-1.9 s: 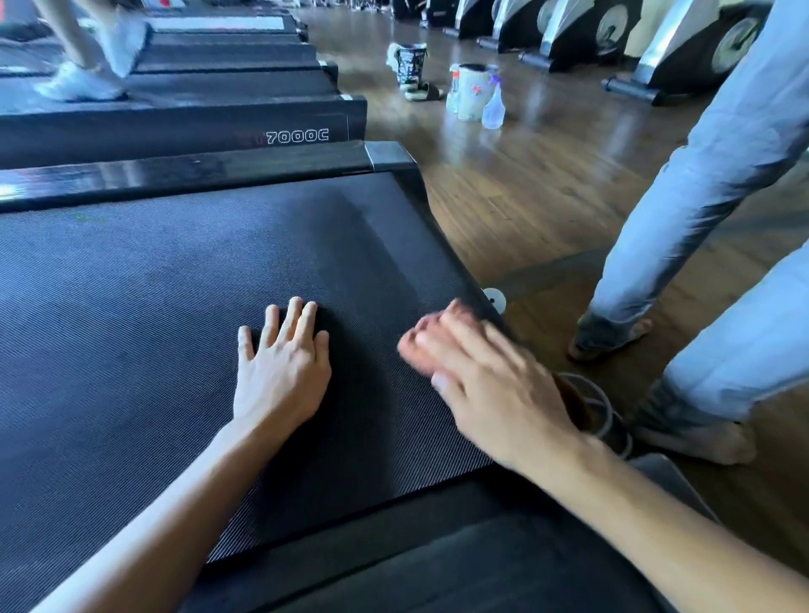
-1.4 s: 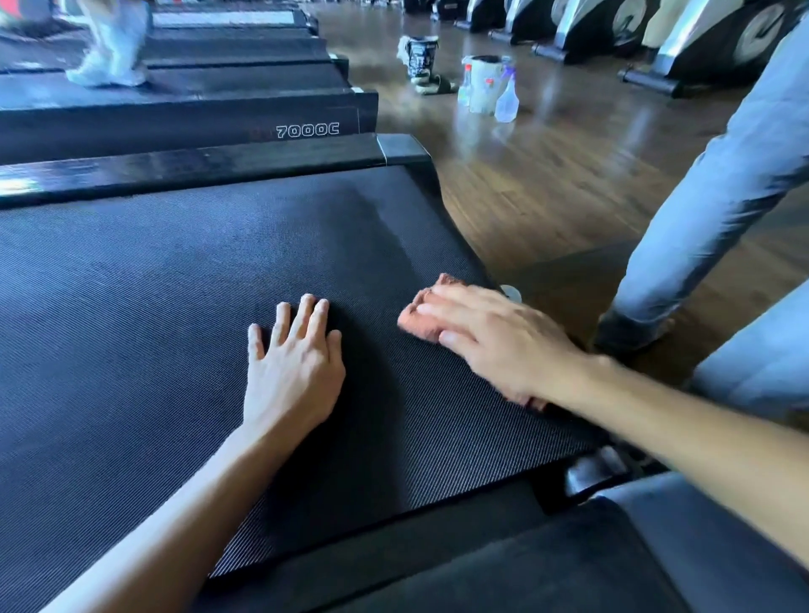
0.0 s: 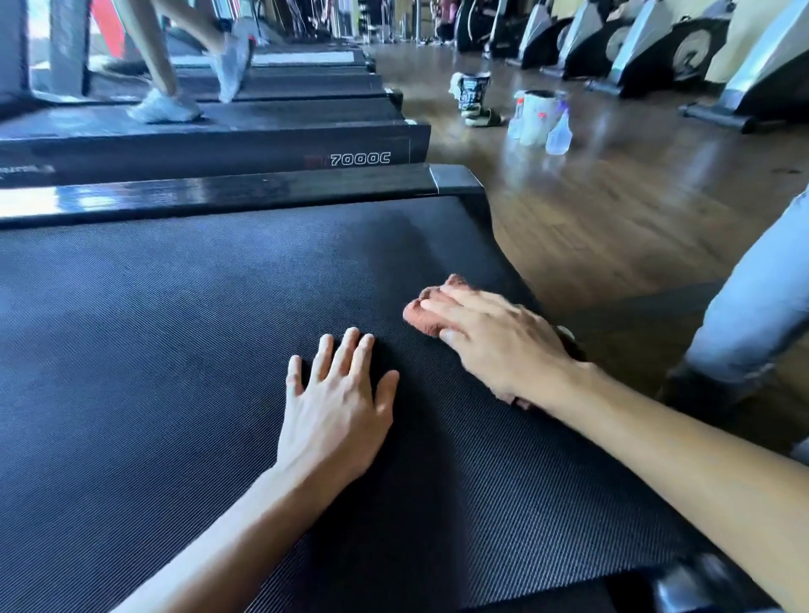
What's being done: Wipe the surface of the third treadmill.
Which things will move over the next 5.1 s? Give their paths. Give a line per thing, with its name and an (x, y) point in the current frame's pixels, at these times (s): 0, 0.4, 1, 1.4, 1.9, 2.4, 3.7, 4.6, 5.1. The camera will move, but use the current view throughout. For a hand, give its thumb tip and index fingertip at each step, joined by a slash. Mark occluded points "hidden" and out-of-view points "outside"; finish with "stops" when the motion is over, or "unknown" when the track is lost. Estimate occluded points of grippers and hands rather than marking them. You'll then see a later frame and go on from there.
reddish-brown rag: (440, 311) (445, 294) (464, 233) (440, 229) (399, 232) (385, 212) (428, 205) (460, 281) (480, 320)
left hand: (396, 372)/(370, 325) (364, 287)/(348, 263) (367, 259)/(353, 234) (368, 258)/(354, 234) (362, 231)/(350, 217) (360, 234)/(346, 219) (359, 237)/(344, 221) (388, 317)/(370, 292) (401, 413)/(387, 365)
right hand: (453, 318)/(435, 284) (456, 303)/(438, 269) (458, 247)/(443, 229) (435, 249)/(422, 235) (406, 242)/(392, 220) (399, 227)/(384, 208) (437, 219)/(420, 202) (461, 313)/(454, 282) (483, 350)/(466, 312)

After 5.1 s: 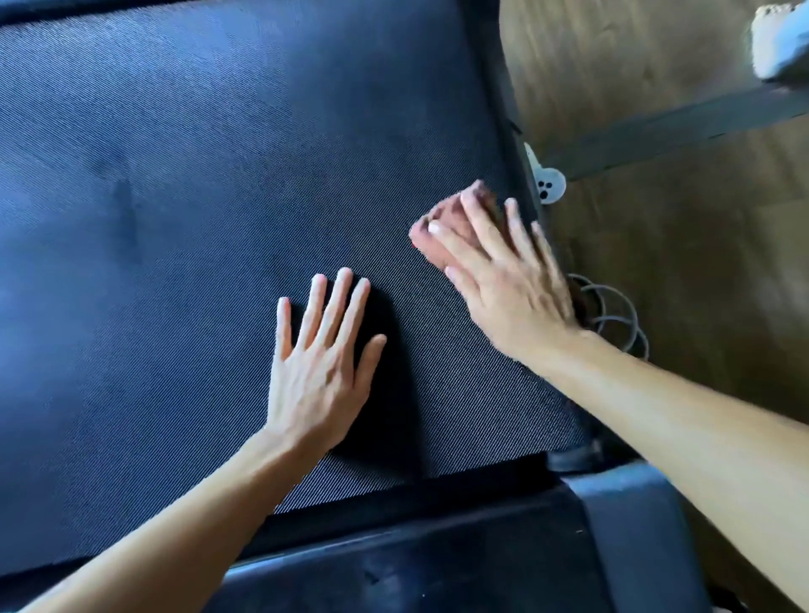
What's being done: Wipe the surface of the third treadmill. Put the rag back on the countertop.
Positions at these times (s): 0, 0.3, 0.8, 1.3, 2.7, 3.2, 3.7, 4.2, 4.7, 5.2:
reddish-brown rag: (458, 231) (455, 314) (494, 294) hidden hidden hidden hidden hidden hidden hidden
left hand: (374, 338)/(358, 284) (374, 337)/(355, 283) (394, 343)/(377, 281) unknown
right hand: (456, 267)/(443, 219) (448, 349)/(436, 307) (493, 337)/(488, 282) unknown

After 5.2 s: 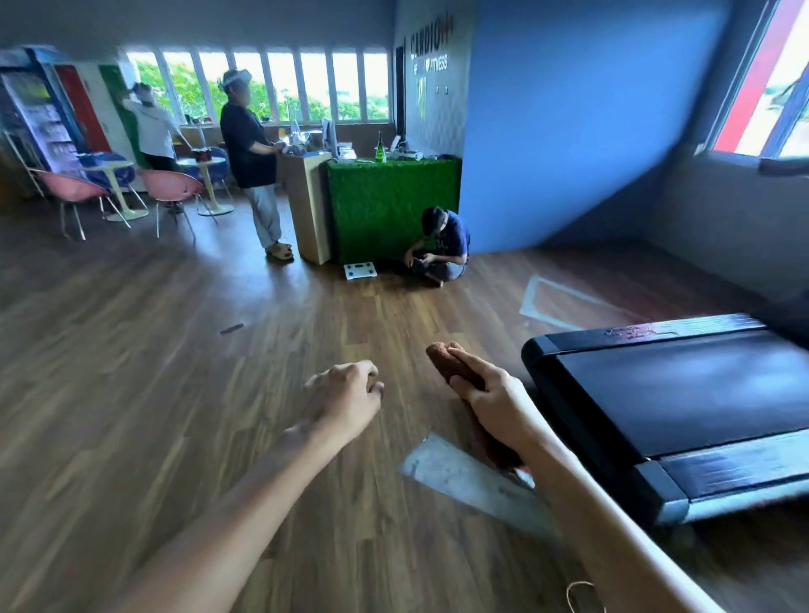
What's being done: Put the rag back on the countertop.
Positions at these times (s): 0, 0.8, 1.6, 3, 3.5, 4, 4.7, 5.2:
reddish-brown rag: (460, 375) (435, 217) (432, 182) (400, 145) (400, 144) (389, 147) (368, 155) (372, 160)
left hand: (383, 377)/(378, 366) (400, 219)/(397, 219) (409, 176)/(408, 177) (386, 144)/(387, 144) (388, 145)/(390, 145) (378, 148)/(378, 148) (359, 154)/(361, 154) (360, 160)/(359, 157)
right hand: (453, 378)/(448, 342) (430, 218)/(429, 205) (428, 181)/(429, 175) (397, 145)/(399, 142) (397, 144)/(400, 141) (387, 147)/(388, 144) (366, 154)/(368, 152) (366, 161)/(370, 158)

